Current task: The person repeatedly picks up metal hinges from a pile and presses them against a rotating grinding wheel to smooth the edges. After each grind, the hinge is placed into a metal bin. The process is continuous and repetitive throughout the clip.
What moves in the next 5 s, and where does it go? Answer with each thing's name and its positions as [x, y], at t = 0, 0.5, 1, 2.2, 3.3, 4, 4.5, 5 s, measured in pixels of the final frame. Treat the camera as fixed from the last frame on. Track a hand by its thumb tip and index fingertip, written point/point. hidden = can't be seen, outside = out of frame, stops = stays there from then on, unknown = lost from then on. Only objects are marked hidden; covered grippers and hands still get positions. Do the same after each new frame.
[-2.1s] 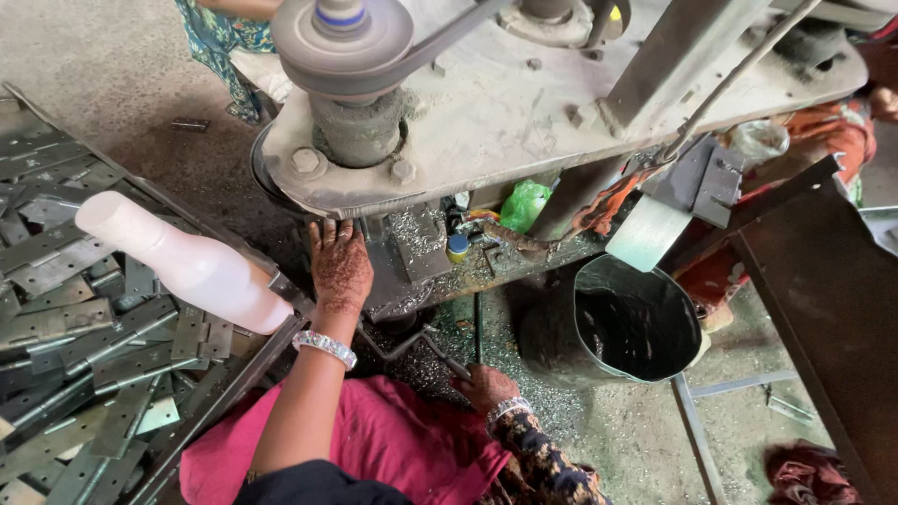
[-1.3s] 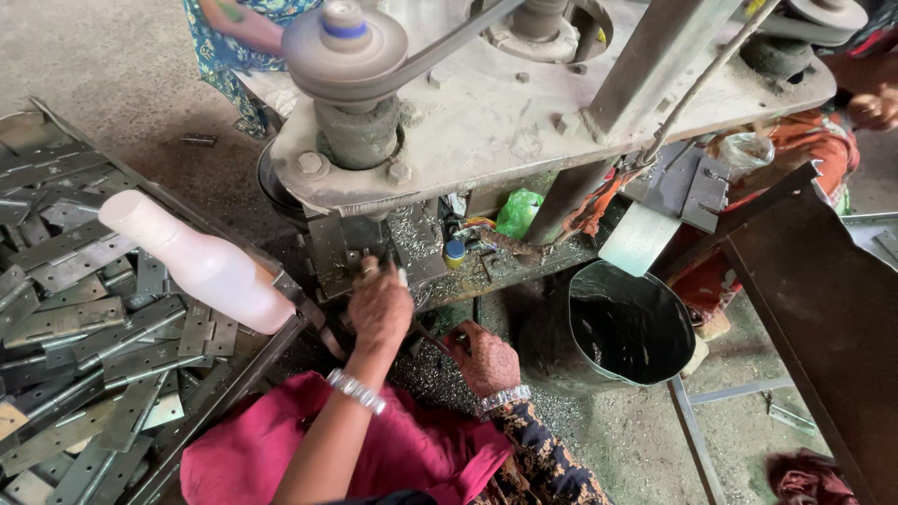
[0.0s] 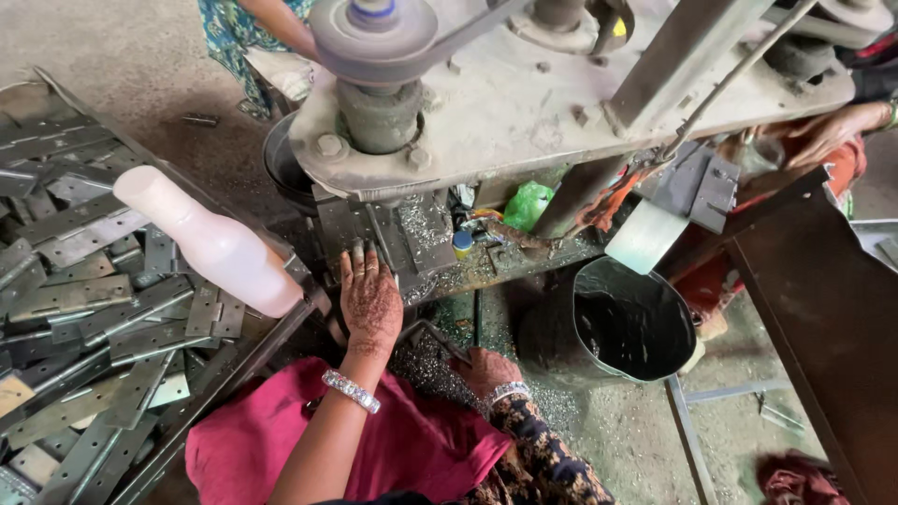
bent metal lever handle: [443, 341] [443, 336] [443, 340] [431, 328] [436, 314] [444, 333] [448, 332] [452, 342]
steel hinge: [365, 236] [367, 231] [369, 225] [378, 215] [378, 215] hidden hidden hidden
steel hinge: hidden hidden hidden [159, 333] [388, 257] [376, 247] [375, 233] [379, 224]
left hand: [398, 273]/[379, 253] [395, 267]/[381, 253] [386, 262]/[376, 242] [220, 316]/[201, 306] [414, 297]/[391, 262] [400, 273]/[378, 251] [395, 270]/[378, 249] [397, 251]/[382, 227]
right hand: [447, 358]/[471, 363] [454, 359]/[479, 359] [453, 362]/[471, 364] [448, 319]/[459, 314] [442, 323]/[454, 306] [454, 357]/[479, 353] [456, 354]/[477, 354] [457, 360]/[477, 362]

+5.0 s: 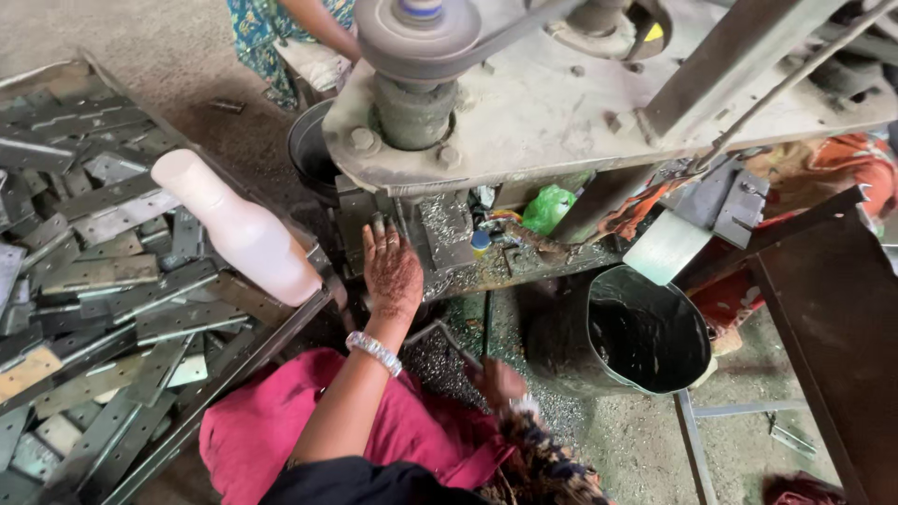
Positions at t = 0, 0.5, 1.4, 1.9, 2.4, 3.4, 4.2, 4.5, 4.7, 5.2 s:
bent metal lever handle: [456, 344] [453, 344] [448, 336] [450, 331] [454, 340] [456, 341] [443, 331] [448, 330] [449, 331] [441, 332]
steel hinge: [391, 222] [378, 214] [399, 256] [397, 251] [393, 238] [384, 215] [390, 225] stops
steel hinge: [166, 288] [166, 288] [166, 288] [166, 288] [166, 288] [166, 288] [166, 288] [166, 288] [166, 288] [178, 317]
left hand: [408, 250]/[395, 225] [394, 234]/[387, 208] [409, 273]/[401, 270] [418, 276]/[398, 250] [417, 277]/[396, 253] [392, 240]/[386, 225] [191, 328]/[186, 294] [205, 336]/[204, 312] [205, 337]/[199, 308] [206, 360]/[193, 332]
right hand: [460, 363]/[481, 365] [458, 365]/[474, 368] [465, 329]/[466, 320] [461, 349]/[476, 337] [467, 364]/[485, 363] [468, 374]/[486, 383] [468, 321]/[478, 318] [467, 321]/[477, 316] [464, 321]/[476, 318] [455, 334]/[462, 324]

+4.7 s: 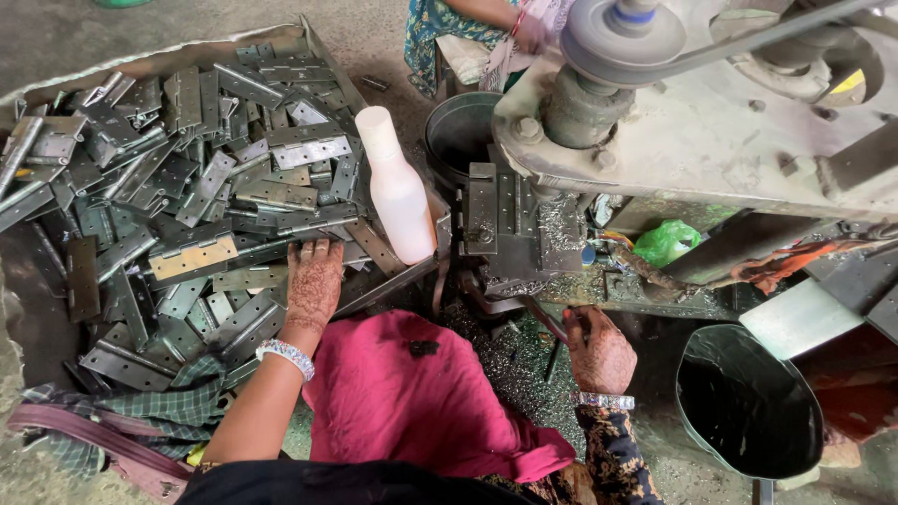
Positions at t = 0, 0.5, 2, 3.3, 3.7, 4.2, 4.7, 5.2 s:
bent metal lever handle: [547, 320] [542, 318] [542, 314] [538, 341] [541, 348] [543, 354] [563, 307] [521, 303]
steel hinge: [317, 217] [328, 243] [510, 238] [511, 212] [516, 209] [505, 209] [515, 259] [494, 237]
left hand: [334, 267]/[335, 242] [333, 286]/[329, 260] [519, 270]/[507, 243] [511, 256]/[508, 241] [512, 243]/[510, 227] [499, 236]/[504, 219] [492, 284]/[498, 260] [523, 271]/[514, 250]
right hand: [566, 314]/[577, 316] [556, 323]/[565, 316] [561, 313]/[565, 329] [540, 364]/[562, 369] [537, 371]/[555, 379] [543, 373]/[562, 375] [575, 311]/[585, 314] [528, 311]/[536, 307]

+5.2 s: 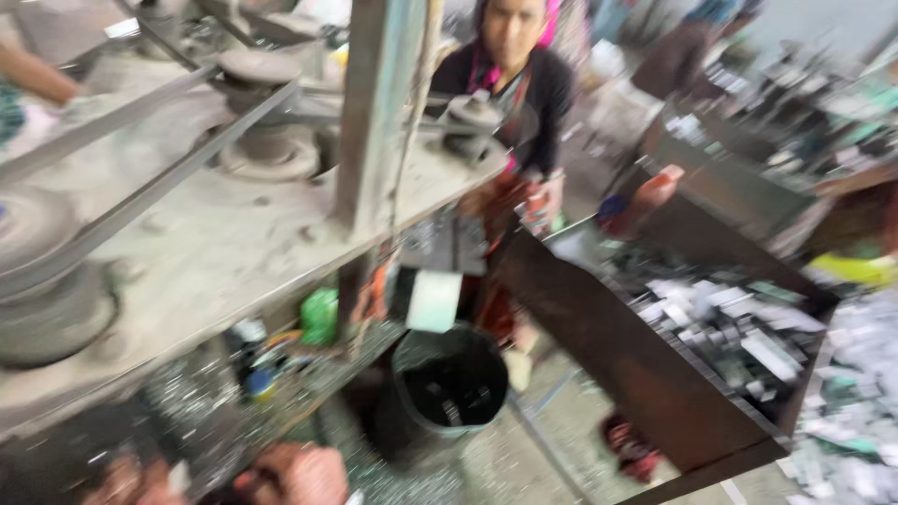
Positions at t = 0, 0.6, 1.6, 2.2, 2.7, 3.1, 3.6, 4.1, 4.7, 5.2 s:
bent metal lever handle: [232, 487] [273, 456] [270, 456] [267, 460] [261, 458] [261, 459] [261, 460] outside [330, 476] [319, 465]
steel hinge: [147, 452] [200, 435] [189, 440] [187, 437] [190, 430] [189, 428] [186, 430] [135, 487] [180, 426] [199, 422]
left hand: [236, 432]/[212, 421] [254, 459]/[200, 443] [225, 460]/[185, 445] [231, 480]/[188, 452] [228, 478]/[187, 445] [228, 478]/[185, 449] [230, 468]/[187, 443] outside/[157, 496] [234, 460]/[195, 449] [234, 442]/[208, 433]
right hand: [244, 487]/[253, 471] [286, 449]/[298, 443] [282, 449]/[292, 451] [282, 441]/[294, 450] [278, 447]/[291, 447] [276, 445]/[291, 446] [274, 448]/[291, 450] [252, 492]/[271, 476] [345, 494]/[367, 487] [337, 481]/[358, 463]

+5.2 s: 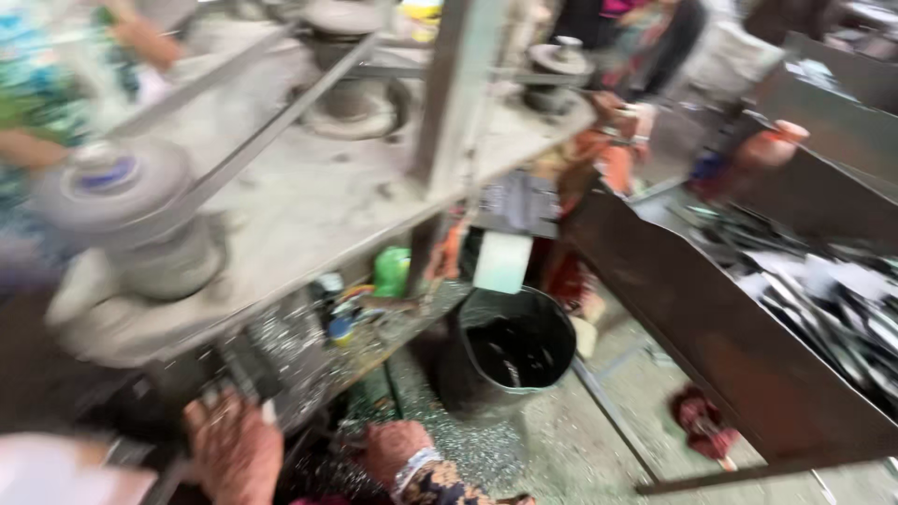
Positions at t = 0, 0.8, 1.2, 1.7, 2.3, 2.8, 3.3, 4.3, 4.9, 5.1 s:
bent metal lever handle: [341, 440] [336, 439] [341, 436] [291, 456] [319, 465] [316, 470] [314, 463] outside [290, 492] [384, 424]
steel hinge: [236, 382] [204, 380] [207, 375] [187, 384] [205, 368] [210, 367] [201, 348] [233, 348] stops
steel hinge: hidden hidden hidden hidden hidden hidden hidden outside outside [239, 478]
left hand: [266, 406]/[242, 394] [242, 415]/[204, 392] [242, 419]/[205, 392] [232, 410]/[208, 408] [252, 395]/[222, 380] [241, 386]/[220, 363] [236, 384]/[223, 370] outside outside [250, 495]/[249, 474]
right hand: [357, 458]/[378, 445] [327, 473]/[350, 462] [323, 474]/[347, 463] [312, 469]/[312, 463] [360, 471]/[380, 462] [356, 471]/[383, 466] [355, 468]/[379, 466] [321, 435]/[336, 425] [322, 453]/[330, 430] outside/[290, 454]

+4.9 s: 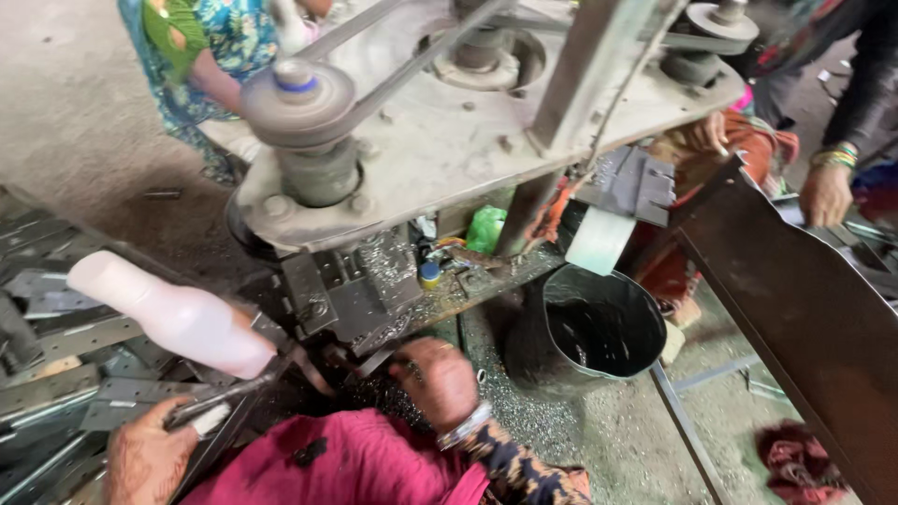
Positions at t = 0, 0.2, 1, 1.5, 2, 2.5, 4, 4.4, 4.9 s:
bent metal lever handle: [386, 356] [474, 311] [474, 311] [474, 311] [368, 330] [376, 346] [394, 364] [386, 369] [373, 381]
steel hinge: [210, 404] [319, 373] [338, 401] [343, 378] [337, 312] [330, 301] [302, 260] [305, 271] [309, 276]
left hand: [207, 410]/[202, 389] [325, 391]/[325, 375] [325, 401]/[317, 382] [368, 407]/[361, 372] [352, 356]/[352, 334] [361, 328]/[331, 310] [322, 286]/[312, 285] [329, 292]/[313, 269] [351, 302]/[341, 292]
right hand: [391, 366]/[399, 348] [360, 428]/[364, 360] [370, 417]/[360, 396] [358, 390]/[344, 382] [409, 327]/[413, 319] [425, 350]/[427, 339] [420, 392]/[441, 393] [413, 377]/[429, 371] [408, 347]/[414, 345]

